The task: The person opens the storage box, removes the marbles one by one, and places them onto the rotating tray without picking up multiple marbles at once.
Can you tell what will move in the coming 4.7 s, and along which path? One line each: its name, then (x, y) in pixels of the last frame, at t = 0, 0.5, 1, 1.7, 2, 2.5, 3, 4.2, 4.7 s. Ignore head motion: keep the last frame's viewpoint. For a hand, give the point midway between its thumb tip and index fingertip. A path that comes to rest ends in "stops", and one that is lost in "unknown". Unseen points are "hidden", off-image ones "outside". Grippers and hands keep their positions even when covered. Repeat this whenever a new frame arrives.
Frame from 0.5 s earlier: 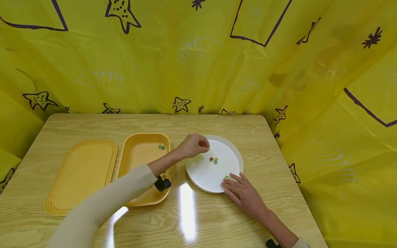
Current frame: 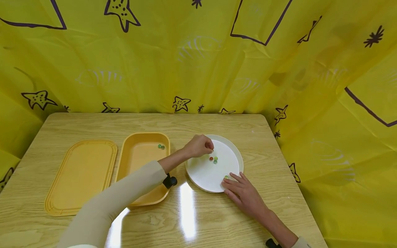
left hand: (215, 152) (215, 155) (212, 155) (212, 156) (212, 155) (210, 151) (192, 147) (166, 161) (166, 167)

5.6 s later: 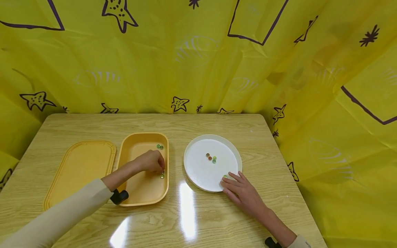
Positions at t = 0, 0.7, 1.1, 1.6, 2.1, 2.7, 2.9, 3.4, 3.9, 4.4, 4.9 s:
blue glass marble: (163, 171) (164, 162) (169, 152) (183, 149) (197, 149) (207, 147) (209, 147) (211, 149) (215, 151) stops
left hand: (165, 172) (166, 163) (171, 153) (185, 150) (200, 151) (210, 149) (212, 148) (214, 149) (217, 152) stops

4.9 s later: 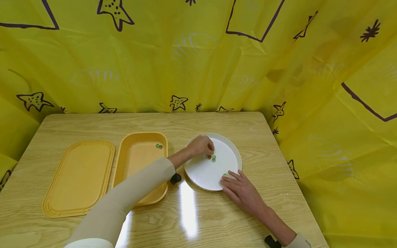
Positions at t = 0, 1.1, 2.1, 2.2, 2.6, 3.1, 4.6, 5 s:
left hand: (215, 153) (214, 150) (189, 147) (186, 147) (168, 152) (164, 161) (163, 179) (164, 176)

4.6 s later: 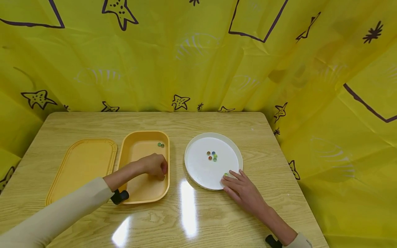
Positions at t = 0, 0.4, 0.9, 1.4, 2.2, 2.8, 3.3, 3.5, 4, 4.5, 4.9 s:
yellow-green glass marble: (164, 174) (165, 171) (167, 158) (181, 151) (203, 149) (208, 147) (209, 148) (208, 149) (207, 151) (206, 152) hidden
left hand: (165, 178) (165, 174) (169, 157) (184, 151) (205, 150) (210, 148) (210, 149) (210, 150) (209, 151) stops

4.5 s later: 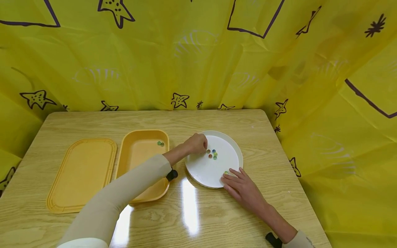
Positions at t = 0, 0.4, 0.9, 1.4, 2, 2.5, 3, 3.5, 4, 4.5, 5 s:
left hand: (207, 151) (208, 152) (209, 153) (210, 151) (199, 145) (176, 141) (163, 143) stops

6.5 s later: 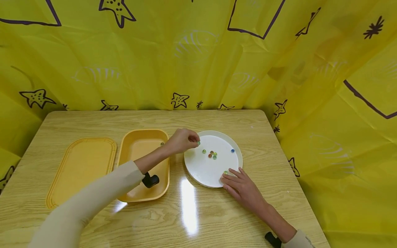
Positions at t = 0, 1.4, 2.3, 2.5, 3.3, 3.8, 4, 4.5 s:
green glass marble: (198, 143) (210, 148) (209, 150) stops
left hand: (201, 144) (212, 149) (212, 152) (212, 152) (211, 146) (202, 141) (194, 140) (174, 142)

